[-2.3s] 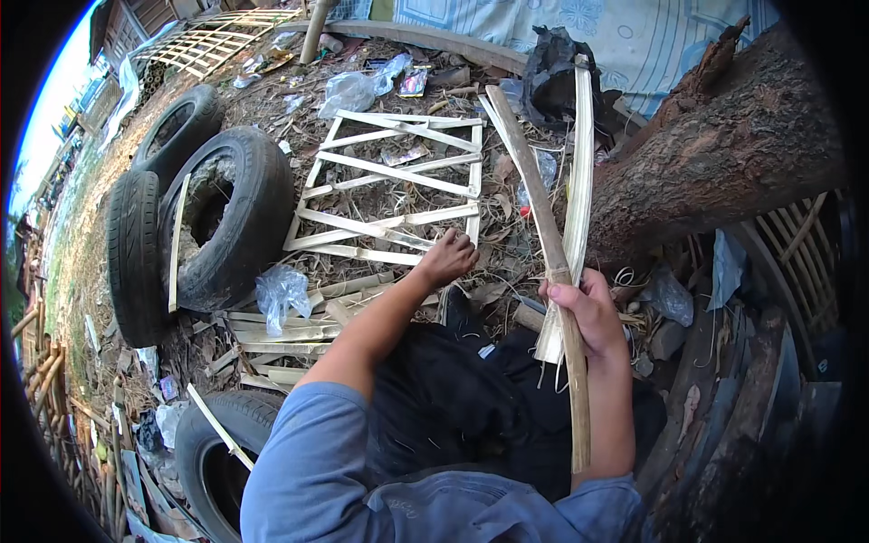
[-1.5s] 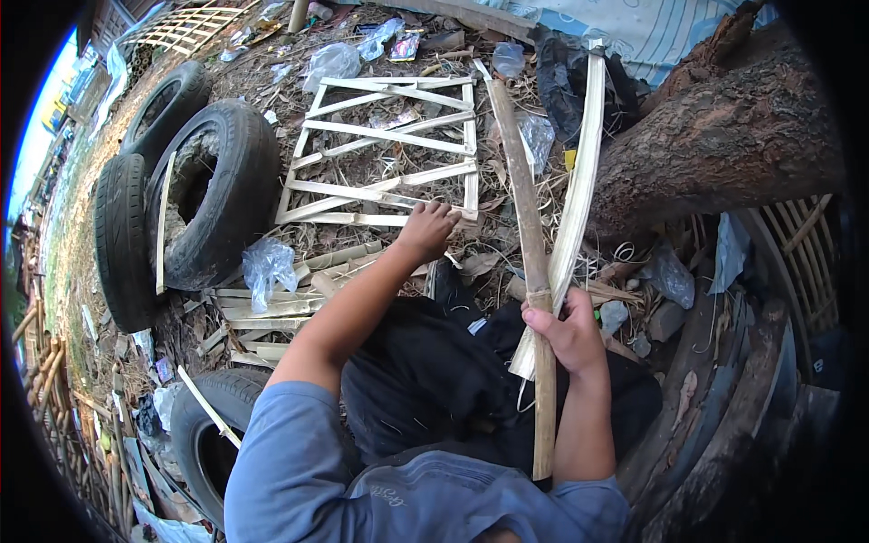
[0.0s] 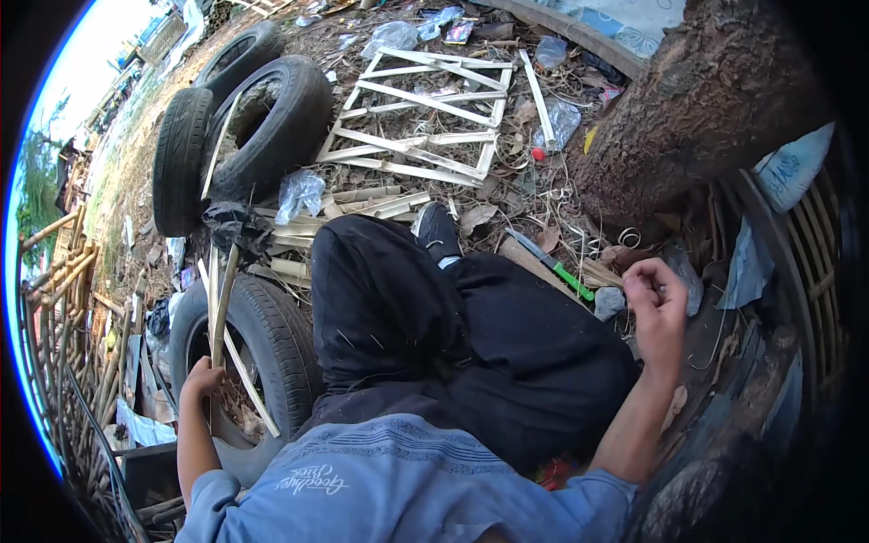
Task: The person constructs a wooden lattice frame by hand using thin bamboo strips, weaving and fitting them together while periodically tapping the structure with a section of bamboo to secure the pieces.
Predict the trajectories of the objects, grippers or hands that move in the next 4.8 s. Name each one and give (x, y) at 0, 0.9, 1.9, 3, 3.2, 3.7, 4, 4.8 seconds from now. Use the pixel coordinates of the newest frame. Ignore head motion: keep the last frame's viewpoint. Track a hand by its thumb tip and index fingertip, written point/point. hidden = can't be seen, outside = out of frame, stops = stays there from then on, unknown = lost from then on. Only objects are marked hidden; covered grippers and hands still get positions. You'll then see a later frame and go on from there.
left hand: (220, 373)/(215, 370) (473, 237)/(468, 200) (484, 266)/(485, 249) (485, 211)/(470, 192) (482, 198)/(465, 177) (481, 215)/(462, 191) (489, 222)/(471, 206) (489, 227)/(476, 212)
right hand: (625, 273)/(624, 279) (598, 296)/(599, 291) (615, 310)/(617, 310) (597, 300)/(600, 305) (588, 302)/(594, 306) (582, 310)/(591, 316) (590, 313)/(601, 322) (589, 314)/(603, 323)

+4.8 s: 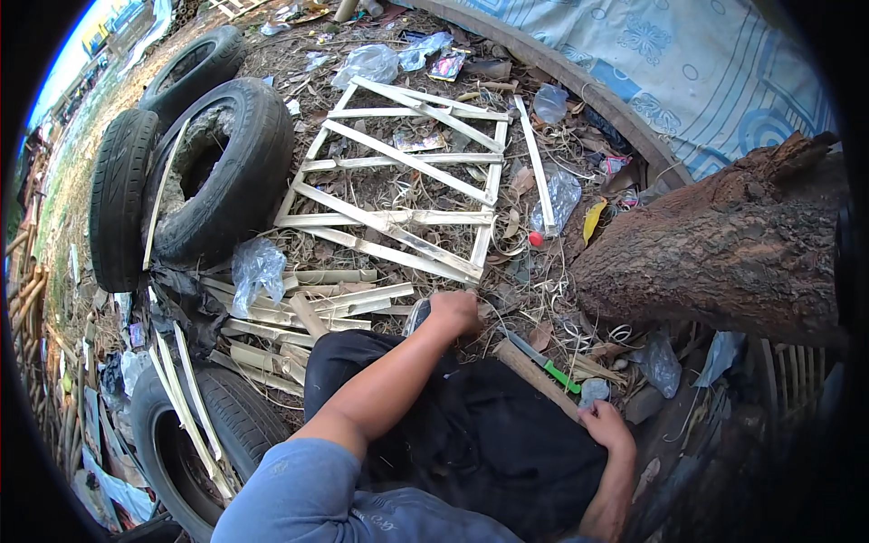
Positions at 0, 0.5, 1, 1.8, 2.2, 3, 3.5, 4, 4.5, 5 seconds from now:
bamboo lattice frame: (401, 176) (401, 176) (401, 176) (403, 178) (405, 182) (416, 164) (424, 163) (426, 169) stops
single thin pale bamboo strip: (535, 160) (535, 160) (535, 160) (535, 160) (538, 158) (501, 179) (445, 162) (450, 168) (450, 174) (481, 174)
left hand: (484, 325)/(467, 302) (478, 315)/(456, 300) (476, 313)/(454, 299) (446, 263)/(409, 264) (433, 253)/(398, 260) (440, 236)/(433, 229) (439, 237)/(445, 242) (449, 250)/(452, 259) (431, 248)/(434, 259) (434, 248)/(434, 252)
right hand: (580, 411)/(591, 416) (577, 411)/(586, 413) (576, 411)/(584, 411) (536, 253)/(540, 256) (553, 224)/(567, 232) (482, 257)/(485, 267) (449, 246)/(444, 245) (457, 255)/(450, 258) (457, 264)/(460, 260) (464, 262)/(462, 258)

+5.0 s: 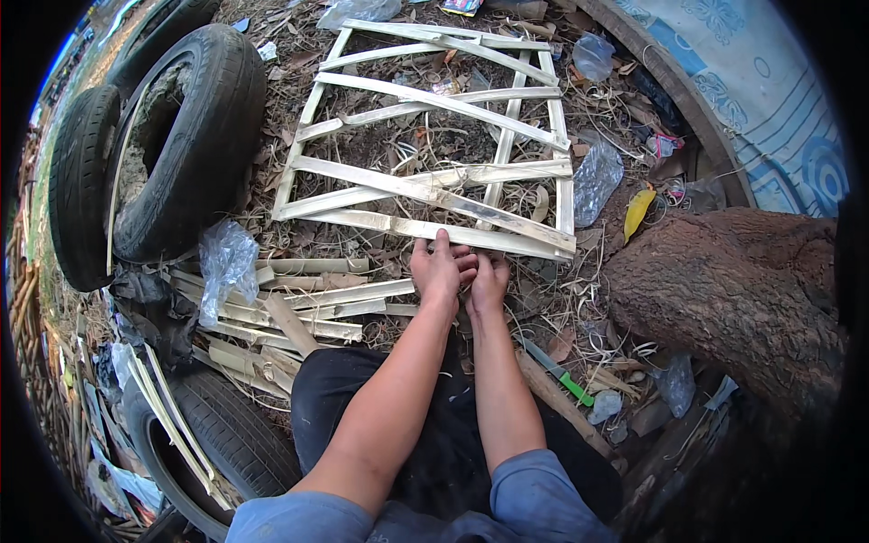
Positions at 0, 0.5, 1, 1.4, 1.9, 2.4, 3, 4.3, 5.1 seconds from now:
single thin pale bamboo strip: (508, 136) (490, 137) (481, 136) (481, 137) (482, 147) stops
left hand: (443, 231)/(442, 233) (458, 236)/(439, 233) (462, 239)/(448, 236) (461, 241)/(446, 237) (460, 251)/(446, 253) (468, 252)/(458, 257) (473, 262)/(443, 253) (460, 262)/(432, 249) (477, 249)/(457, 237)
right hand: (478, 246)/(476, 240) (477, 248)/(480, 244) (471, 253)/(474, 246) (468, 263)/(473, 250) (484, 277)/(486, 273) (492, 273)/(502, 264) stops

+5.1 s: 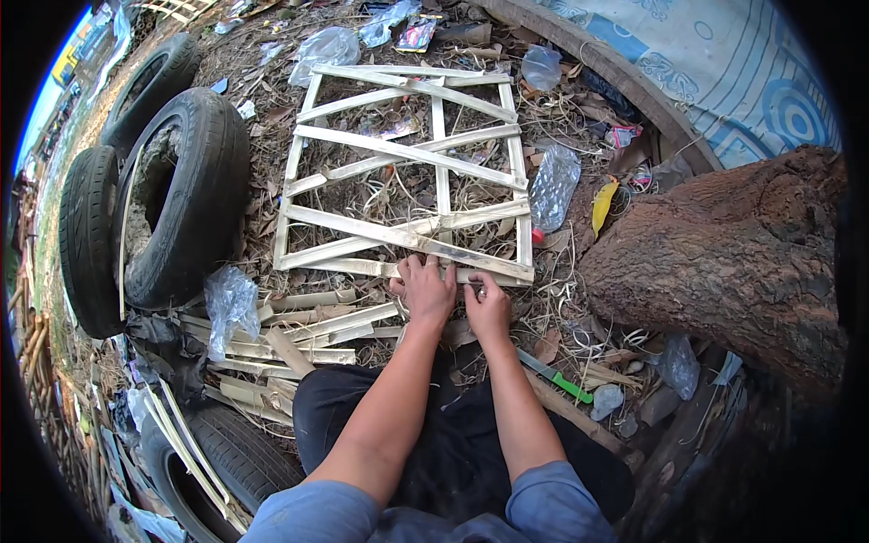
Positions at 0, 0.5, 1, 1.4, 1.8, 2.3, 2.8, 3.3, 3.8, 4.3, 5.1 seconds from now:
bamboo lattice frame: (407, 170) (407, 170) (407, 170) (407, 170) (407, 170) (407, 170) (407, 170) (411, 178) (425, 191) (422, 199) (433, 190)
single thin pale bamboo strip: (441, 171) (441, 171) (441, 171) (441, 171) (441, 171) (441, 171) (441, 171) (445, 178) (459, 189) (460, 194) (473, 186)
left hand: (452, 269)/(433, 261) (448, 268)/(433, 262) (446, 284)/(420, 255) (426, 330)/(409, 294) (368, 484)/(350, 469) (472, 468)/(468, 429) (429, 279)/(428, 276) (444, 262)/(449, 265) (474, 275)/(479, 290) (472, 283)/(482, 284) (488, 266)/(496, 267)
right hand: (467, 286)/(472, 279) (467, 287)/(473, 279) (489, 302)/(499, 287) (550, 352)/(554, 343) (543, 362)/(550, 354) (557, 385)/(557, 382) (529, 365)/(529, 361) (527, 364)/(529, 361) (493, 310)/(497, 306) (494, 307)/(497, 282) (509, 288)/(508, 271)

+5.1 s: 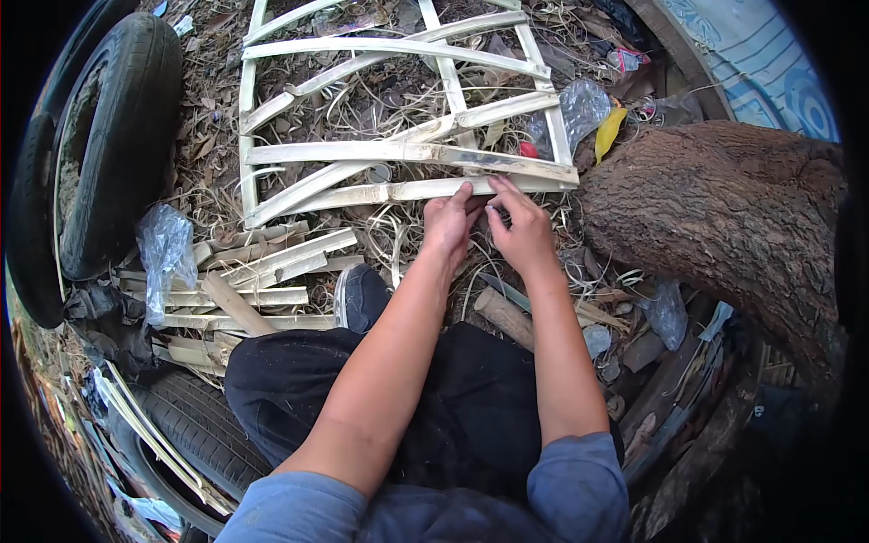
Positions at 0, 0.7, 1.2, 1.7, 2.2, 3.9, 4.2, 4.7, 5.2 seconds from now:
left hand: (467, 181)/(476, 183) (465, 200)/(474, 184) (464, 219)/(464, 194) (437, 206)/(425, 189) (454, 206)/(452, 192) (468, 199)/(462, 195) stops
right hand: (493, 209)/(493, 188) (489, 216)/(490, 211) (484, 214)/(484, 206) (479, 195)/(482, 191) (474, 194)/(477, 189) (475, 193)/(478, 195) (474, 192)/(478, 195) (477, 191)/(479, 193) (511, 220)/(516, 215)

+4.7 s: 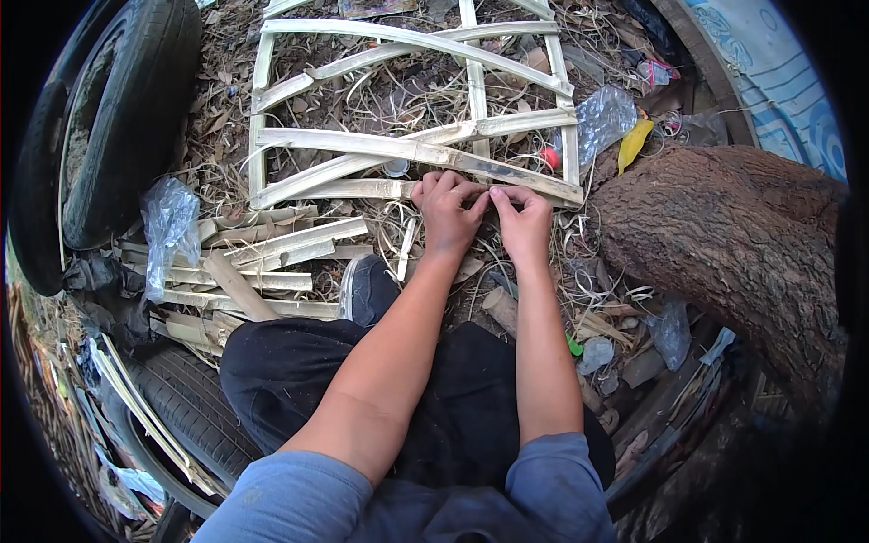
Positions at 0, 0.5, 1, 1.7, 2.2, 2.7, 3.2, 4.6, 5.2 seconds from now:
thick brown bamboo section: (513, 319) (513, 319) (531, 337) (549, 341) (533, 250) (538, 256) (541, 257) (542, 254) (533, 261)
right hand: (496, 190)/(497, 192) (529, 224)/(534, 220) (566, 393)/(578, 365) (589, 392)/(606, 364) (569, 328)/(590, 297) (571, 332)/(592, 300) (571, 333)/(591, 302) (572, 333)/(592, 299) (567, 341)/(588, 306)

